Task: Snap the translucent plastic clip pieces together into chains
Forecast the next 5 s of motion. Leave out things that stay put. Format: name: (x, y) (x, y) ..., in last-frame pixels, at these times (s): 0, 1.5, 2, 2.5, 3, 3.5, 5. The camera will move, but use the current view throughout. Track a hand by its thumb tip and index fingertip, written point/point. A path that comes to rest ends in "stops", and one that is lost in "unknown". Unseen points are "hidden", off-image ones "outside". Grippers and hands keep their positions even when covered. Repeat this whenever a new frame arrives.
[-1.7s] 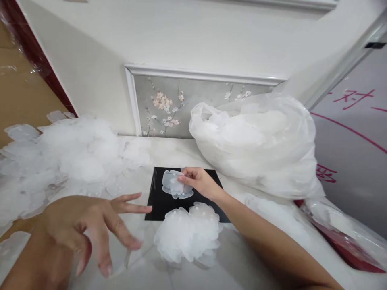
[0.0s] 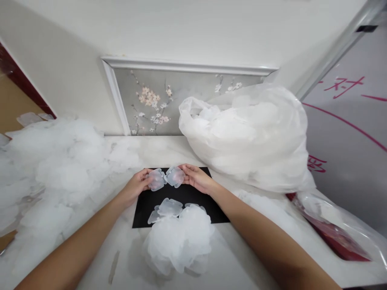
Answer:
translucent plastic clip piece: (156, 180) (156, 184) (157, 184) (155, 179) (155, 180) (165, 220) hidden
translucent plastic clip piece: (175, 176) (176, 180) (176, 179) (175, 178) (176, 179) (188, 214) hidden
left hand: (158, 177)/(158, 175) (153, 188)/(160, 170) (155, 190)/(163, 173) (152, 172)/(154, 176) (147, 167)/(158, 173) (169, 233)/(176, 218) (152, 173)/(157, 172)
right hand: (181, 166)/(179, 170) (183, 175)/(175, 173) (181, 184)/(174, 177) (180, 167)/(177, 172) (182, 165)/(176, 173) (183, 215)/(185, 210) (179, 179)/(178, 171)

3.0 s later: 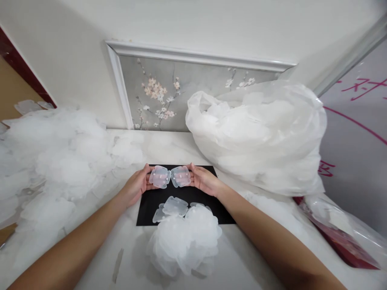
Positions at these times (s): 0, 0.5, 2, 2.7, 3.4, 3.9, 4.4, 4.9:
translucent plastic clip piece: (160, 176) (172, 219) hidden hidden hidden hidden hidden hidden
translucent plastic clip piece: (181, 176) (196, 214) hidden hidden hidden hidden hidden hidden
translucent plastic clip piece: hidden hidden (159, 180) (160, 177) (160, 177) (160, 177) (170, 222) hidden
translucent plastic clip piece: hidden hidden (178, 175) (179, 174) (180, 173) (181, 173) (193, 215) hidden
left hand: (151, 163)/(162, 169) (176, 233)/(183, 217) (158, 169)/(161, 168) (154, 188)/(167, 170) (157, 166)/(163, 167) (156, 163)/(164, 167) (179, 241)/(184, 219) (122, 178)/(124, 178)
right hand: (188, 162)/(182, 170) (191, 215)/(192, 209) (185, 177)/(184, 169) (191, 184)/(180, 163) (185, 166)/(184, 164) (185, 167)/(184, 165) (190, 229)/(186, 219) (164, 150)/(161, 146)

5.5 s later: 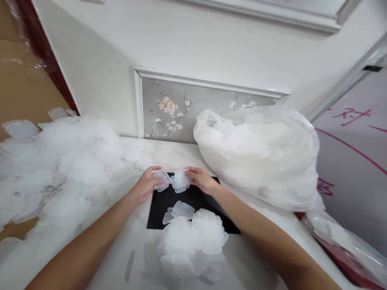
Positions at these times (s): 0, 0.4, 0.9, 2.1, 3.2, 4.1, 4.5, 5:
translucent plastic clip piece: (161, 180) (168, 179) (170, 180) (170, 181) (169, 176) (178, 211) stops
translucent plastic clip piece: (181, 177) (195, 171) (191, 175) (188, 179) (192, 177) (184, 184) (188, 183) (184, 200)
translucent plastic clip piece: (180, 184) (187, 190) (187, 190) (187, 190) (187, 190) (187, 190) (187, 190) (188, 186)
translucent plastic clip piece: hidden hidden hidden hidden hidden (125, 189) (145, 182) (171, 175)
left hand: (163, 181)/(162, 169) (166, 177)/(167, 167) (168, 174)/(171, 169) (171, 188)/(174, 168) (167, 169)/(171, 173) (121, 194)/(126, 183) (126, 178)/(127, 178) (170, 172)/(163, 173)
right hand: (184, 171)/(182, 174) (197, 167)/(195, 167) (199, 166)/(193, 168) (193, 187)/(188, 170) (196, 172)/(194, 169) (187, 187)/(183, 190) (192, 175)/(190, 181) (187, 192)/(185, 198)

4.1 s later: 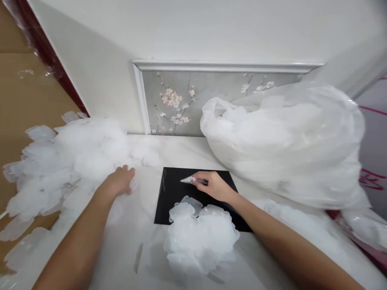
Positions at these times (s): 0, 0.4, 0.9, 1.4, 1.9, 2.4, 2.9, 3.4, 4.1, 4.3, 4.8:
translucent plastic clip piece: (189, 180) (194, 179) (189, 195) (197, 194) (197, 194) (197, 194) (197, 194) (197, 194) hidden hidden hidden
translucent plastic clip piece: (193, 185) (193, 185) (194, 181) (194, 178) (195, 176) (195, 176) (195, 171) (203, 172) hidden hidden hidden
translucent plastic clip piece: (132, 184) (151, 178) (175, 170) (176, 174) (177, 175) (177, 175) (175, 172) (177, 174) hidden hidden hidden
heap of translucent plastic clips: (200, 242) (200, 242) (200, 242) (200, 242) (200, 242) (200, 242) (200, 242) (200, 242) (194, 215) (192, 196) (254, 85)
left hand: (129, 190)/(133, 179) (132, 174)/(133, 175) (174, 168)/(168, 168) (174, 175)/(174, 174) (168, 181)/(176, 173) (167, 181)/(174, 162) (175, 168)/(172, 172) (178, 172)/(181, 170) (187, 225)/(189, 191) (191, 203)/(195, 191) (254, 98)/(251, 86)
right hand: (192, 182)/(189, 185) (197, 170)/(196, 176) (192, 188)/(191, 193) (199, 175)/(198, 179) (207, 174)/(198, 163) (208, 180)/(196, 165) (200, 168)/(201, 166) (200, 169)/(200, 170) (201, 240)/(185, 191) (195, 211)/(189, 188) (257, 104)/(251, 88)

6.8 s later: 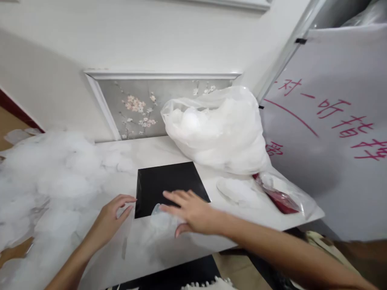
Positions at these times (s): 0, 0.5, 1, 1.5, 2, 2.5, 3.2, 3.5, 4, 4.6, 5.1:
small handful of translucent clips: (161, 220) (176, 168) hidden hidden hidden hidden hidden hidden hidden hidden hidden
bunch of translucent plastic clips: hidden hidden hidden (51, 192) (89, 177) (143, 166) (144, 160) stops
translucent plastic clip piece: hidden hidden hidden hidden hidden hidden (144, 187) (149, 194) (151, 192) (150, 192) (154, 203)
translucent plastic clip piece: hidden hidden hidden hidden hidden hidden (170, 180) (169, 187) (169, 188) (169, 190) (169, 193)
left hand: (134, 203)/(138, 201) (95, 227)/(103, 224) (80, 239)/(70, 223) (85, 232)/(87, 219) (85, 190)/(88, 187) (143, 181)/(149, 173) (145, 184)/(141, 186) (144, 183)/(148, 181) (137, 176)/(150, 178) (142, 182)/(149, 178) (145, 187)/(151, 183)
right hand: (173, 220)/(165, 203) (178, 168)/(169, 163) (139, 150)/(138, 140) (61, 200)/(56, 184) (120, 170)/(112, 163) (162, 175)/(159, 166) (170, 179)/(171, 180) (171, 178)/(171, 178) (174, 175)/(170, 176) (174, 198)/(163, 189) (169, 187)/(169, 183)

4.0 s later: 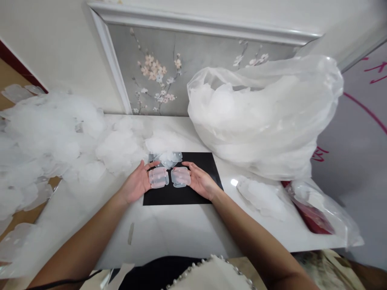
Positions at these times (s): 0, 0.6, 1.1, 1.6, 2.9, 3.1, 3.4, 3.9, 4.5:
translucent plastic clip piece: (158, 177) (158, 177) (161, 191) stops
translucent plastic clip piece: (180, 176) (179, 178) (179, 182) (178, 198) stops
translucent plastic clip piece: hidden hidden hidden (159, 162) (154, 164) (156, 167) (156, 166) (156, 167) (158, 170)
translucent plastic clip piece: hidden hidden hidden hidden (177, 161) (178, 164) (178, 165) (178, 166) (179, 172)
left hand: (144, 158)/(159, 162) (151, 166)/(158, 162) (154, 172)/(160, 169) (158, 160)/(160, 153) (149, 162)/(150, 163) (152, 161)/(154, 156) (147, 155)/(153, 155) (149, 159)/(152, 155) (157, 176)/(161, 164)
right hand: (188, 164)/(183, 164) (185, 189)/(174, 177) (181, 176)/(181, 171) (179, 176)/(181, 181) (184, 153)/(183, 157) (186, 150)/(182, 158) (186, 150)/(180, 158) (184, 152)/(179, 160) (185, 168)/(179, 170)

